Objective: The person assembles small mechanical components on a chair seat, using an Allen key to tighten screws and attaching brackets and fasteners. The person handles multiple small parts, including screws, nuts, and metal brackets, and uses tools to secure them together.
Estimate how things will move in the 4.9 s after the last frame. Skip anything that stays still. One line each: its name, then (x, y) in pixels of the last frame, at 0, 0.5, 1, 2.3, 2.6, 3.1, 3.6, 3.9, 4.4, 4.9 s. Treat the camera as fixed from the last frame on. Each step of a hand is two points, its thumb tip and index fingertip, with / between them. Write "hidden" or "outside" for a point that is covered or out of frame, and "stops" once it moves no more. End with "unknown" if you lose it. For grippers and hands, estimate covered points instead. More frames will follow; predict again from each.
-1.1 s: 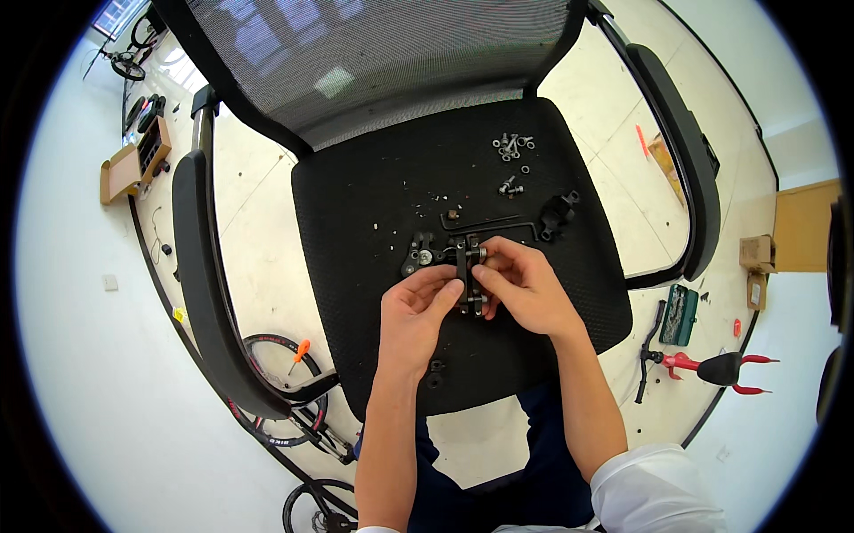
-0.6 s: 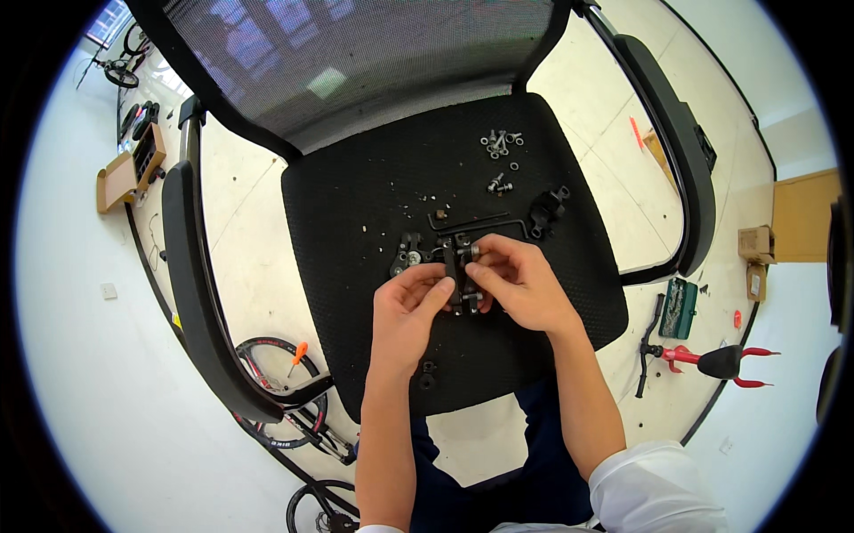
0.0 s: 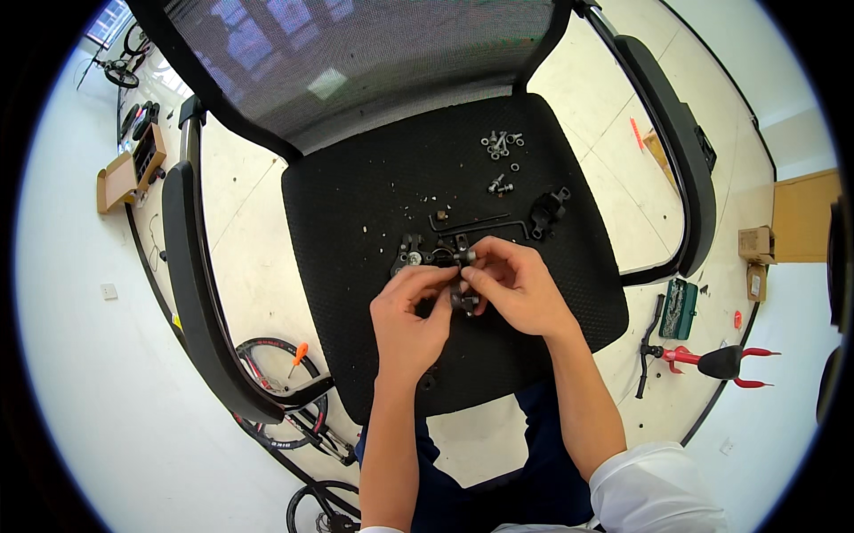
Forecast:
black metal bracket with bolts: (459, 282) (455, 280) (454, 282) (460, 292) (463, 298) (455, 301) (443, 292) stops
large black Allen key: (488, 225) (488, 225) (488, 225) (488, 225) (488, 225) (488, 225) (488, 225) (486, 226) (503, 207) (504, 254)
left hand: (449, 285)/(451, 268) (445, 275)/(447, 267) (448, 280)/(449, 274) (455, 295)/(454, 286) (457, 294)/(456, 293) (449, 292)/(448, 289) (443, 288)/(445, 281) (443, 289)/(445, 283) (436, 290)/(439, 283) (438, 291)/(439, 278)
right hand: (468, 273)/(464, 265) (467, 271)/(463, 265) (465, 277)/(463, 269) (469, 290)/(474, 289) (472, 295)/(477, 294) (471, 300)/(464, 292) (511, 249)/(507, 230) (507, 238)/(506, 227) (506, 231)/(508, 228) (518, 252)/(516, 252)

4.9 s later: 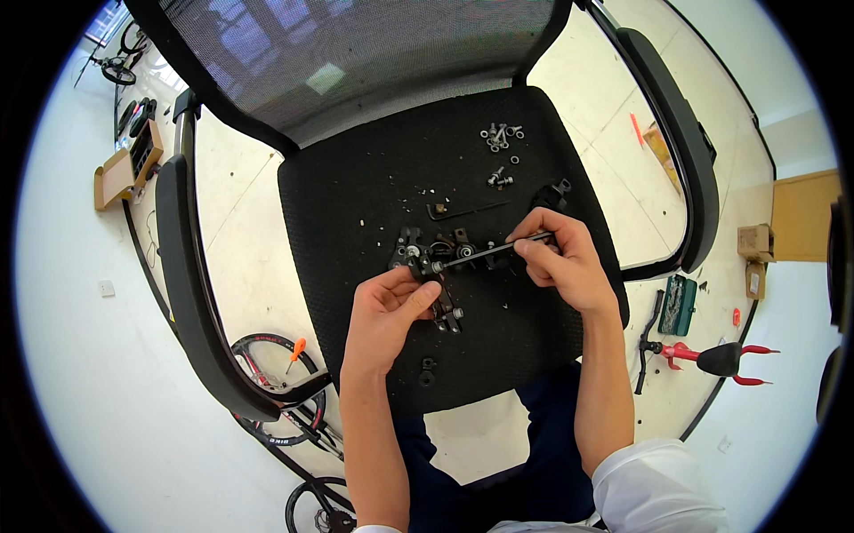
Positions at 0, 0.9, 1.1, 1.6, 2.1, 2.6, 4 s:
black metal bracket with bolts: (439, 292) (432, 283) (438, 287) (462, 295) (481, 293) (490, 294) (487, 318)
large black Allen key: (504, 248) (496, 256) (501, 248) (523, 246) (545, 249) (562, 246) (547, 288)
left hand: (437, 285)/(438, 272) (431, 284)/(430, 279) (438, 281)/(442, 274) (461, 285)/(471, 289) (482, 283)/(493, 285) (491, 286)/(498, 271) (483, 279)/(510, 305)
right hand: (518, 247)/(516, 247) (517, 247)/(520, 255) (529, 231)/(519, 243) (596, 220)/(542, 237) (629, 234)/(582, 252) (636, 245)/(594, 260) (574, 296)/(587, 294)

